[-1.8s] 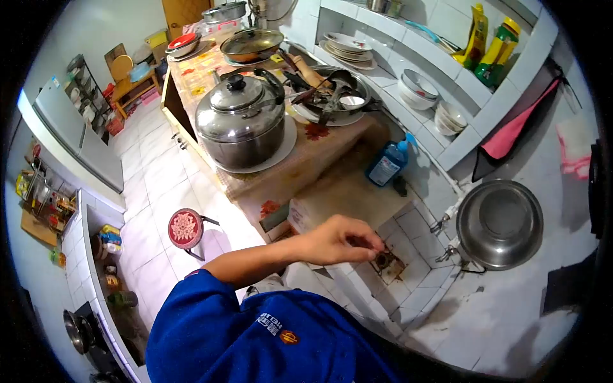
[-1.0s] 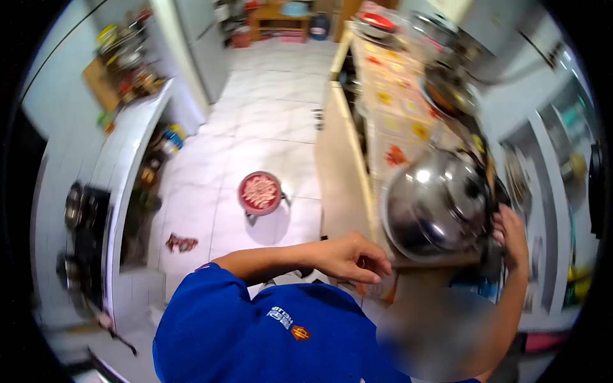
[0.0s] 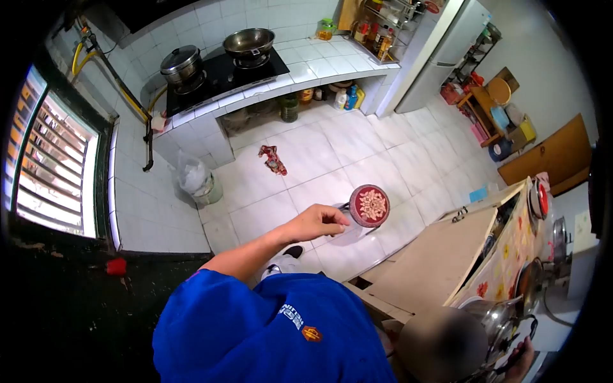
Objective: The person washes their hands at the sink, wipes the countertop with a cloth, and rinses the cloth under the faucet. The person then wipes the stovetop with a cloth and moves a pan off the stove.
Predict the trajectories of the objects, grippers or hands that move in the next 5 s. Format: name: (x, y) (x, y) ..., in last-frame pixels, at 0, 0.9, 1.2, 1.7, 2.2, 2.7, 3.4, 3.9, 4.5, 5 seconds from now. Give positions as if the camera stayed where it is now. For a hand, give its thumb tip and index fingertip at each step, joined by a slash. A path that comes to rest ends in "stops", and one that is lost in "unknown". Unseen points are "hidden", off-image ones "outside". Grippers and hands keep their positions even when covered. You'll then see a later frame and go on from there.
pale pink cloth: hidden hidden (543, 181) (543, 181) (543, 181) (543, 181) (543, 181) (543, 181) (558, 162) (526, 141)
left hand: (342, 231)/(346, 228) (355, 228)/(358, 226) (360, 201)/(364, 200) (332, 147)/(336, 148) (385, 101)/(387, 102) (442, 96)/(443, 99) (501, 120)/(501, 122) (537, 163)/(540, 165) (558, 155)/(558, 157) (521, 122)/(520, 125)
right hand: (529, 335)/(524, 340) (499, 366)/(493, 368) (494, 371)/(496, 367) (370, 271)/(370, 272) (385, 206)/(386, 213) (452, 149)/(451, 153) (481, 163)/(480, 169) (498, 172)/(497, 175) (521, 160)/(519, 163) (529, 142)/(530, 147)

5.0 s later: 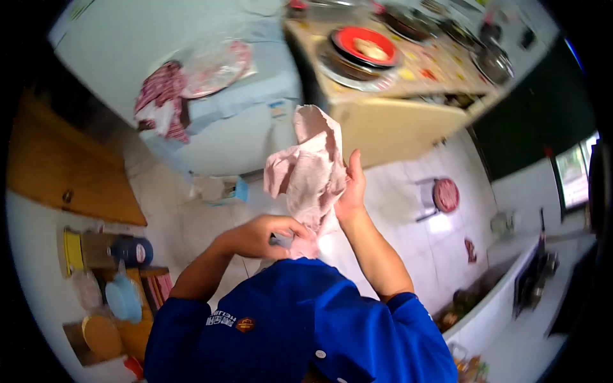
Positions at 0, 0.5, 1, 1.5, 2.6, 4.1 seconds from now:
pale pink cloth: (310, 172) (468, 232) (519, 237) (539, 235) (544, 196) (551, 197)
left hand: (288, 251)/(304, 239) (473, 207)/(479, 231) (512, 224)/(511, 239) (543, 222)/(541, 231) (544, 198)/(544, 200) (554, 192)/(553, 189)
right hand: (359, 151)/(321, 144) (457, 249)/(456, 235) (547, 243)/(547, 236) (559, 235)/(555, 225) (556, 198)/(557, 198) (557, 200)/(556, 198)

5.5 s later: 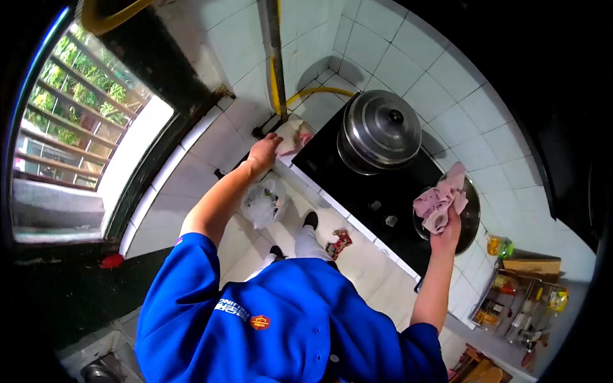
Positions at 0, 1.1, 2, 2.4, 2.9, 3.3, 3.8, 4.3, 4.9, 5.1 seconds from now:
pale pink cloth: (441, 199) (395, 217) (364, 219) (366, 222) (360, 215) (361, 216) (358, 221) stops
white rag with pink edging: (294, 136) (296, 130) (296, 174) (301, 176) (300, 173) (301, 172) (297, 174) (299, 177) stops
left hand: (273, 155)/(282, 140) (280, 132)/(278, 134) (281, 172)/(282, 173) (288, 173)/(290, 173) (286, 171)/(288, 170) (287, 170)/(289, 168) (283, 172)/(285, 167) (286, 175)/(289, 170) stops
right hand: (451, 204)/(446, 193) (399, 217)/(402, 209) (371, 206)/(376, 211) (375, 211)/(380, 208) (373, 205)/(382, 208) (377, 207)/(384, 207) (372, 208)/(380, 202) (375, 213)/(377, 207) stops

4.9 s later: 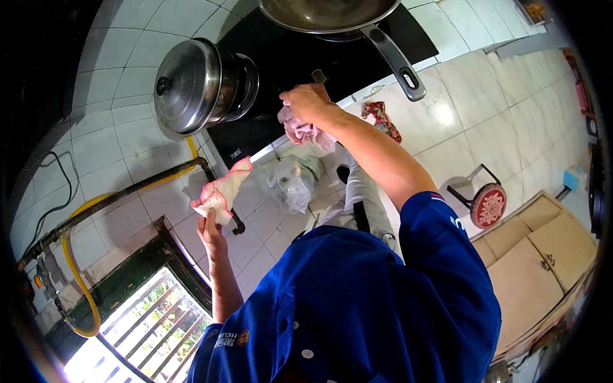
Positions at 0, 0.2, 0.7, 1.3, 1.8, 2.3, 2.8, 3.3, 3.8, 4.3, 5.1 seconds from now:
pale pink cloth: (304, 128) (304, 129) (293, 172) (331, 227) (341, 210) (323, 245) (326, 255) (295, 223) (283, 191) (312, 134) (514, 176)
white rag with pink edging: (220, 191) (222, 192) (233, 197) (298, 214) (308, 247) (301, 249) (284, 259) (261, 224) (251, 182) (279, 122) (521, 152)
steel frying pan with black handle: (329, 7) (329, 7) (329, 7) (329, 7) (329, 7) (329, 7) (329, 7) outside outside outside (580, 193)
left hand: (210, 211)/(212, 202) (211, 211)/(212, 204) (227, 215)/(230, 206) (313, 233)/(310, 213) (321, 257)/(315, 230) (331, 259)/(333, 246) (312, 255)/(313, 241) (277, 226)/(273, 209) (266, 188)/(264, 171) (290, 134)/(301, 123) (518, 159)/(521, 162)
right hand: (292, 105)/(286, 101) (291, 105)/(286, 102) (287, 146)/(288, 127) (322, 239)/(292, 182) (330, 177)/(327, 159) (343, 261)/(317, 228) (360, 242)/(337, 193) (388, 82)/(400, 52) (419, 55)/(423, 60) (461, 132)/(457, 114) (541, 297)/(545, 290)

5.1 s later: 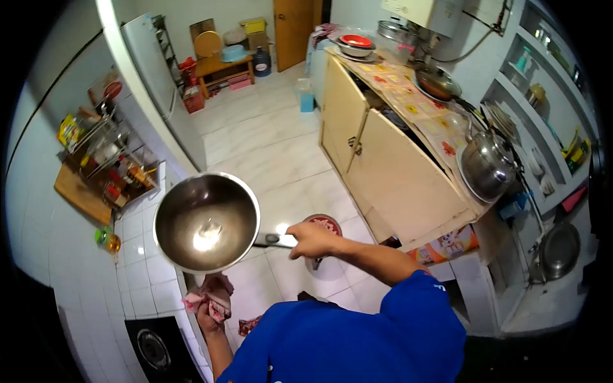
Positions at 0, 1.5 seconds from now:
pale pink cloth: (216, 299) (316, 191)
white rag with pink edging: (195, 301) (296, 183)
steel frying pan with black handle: (207, 222) (391, 58)
left hand: (201, 300)/(204, 296) (308, 193)/(303, 183)
right hand: (291, 256)/(291, 244) (407, 84)/(410, 85)

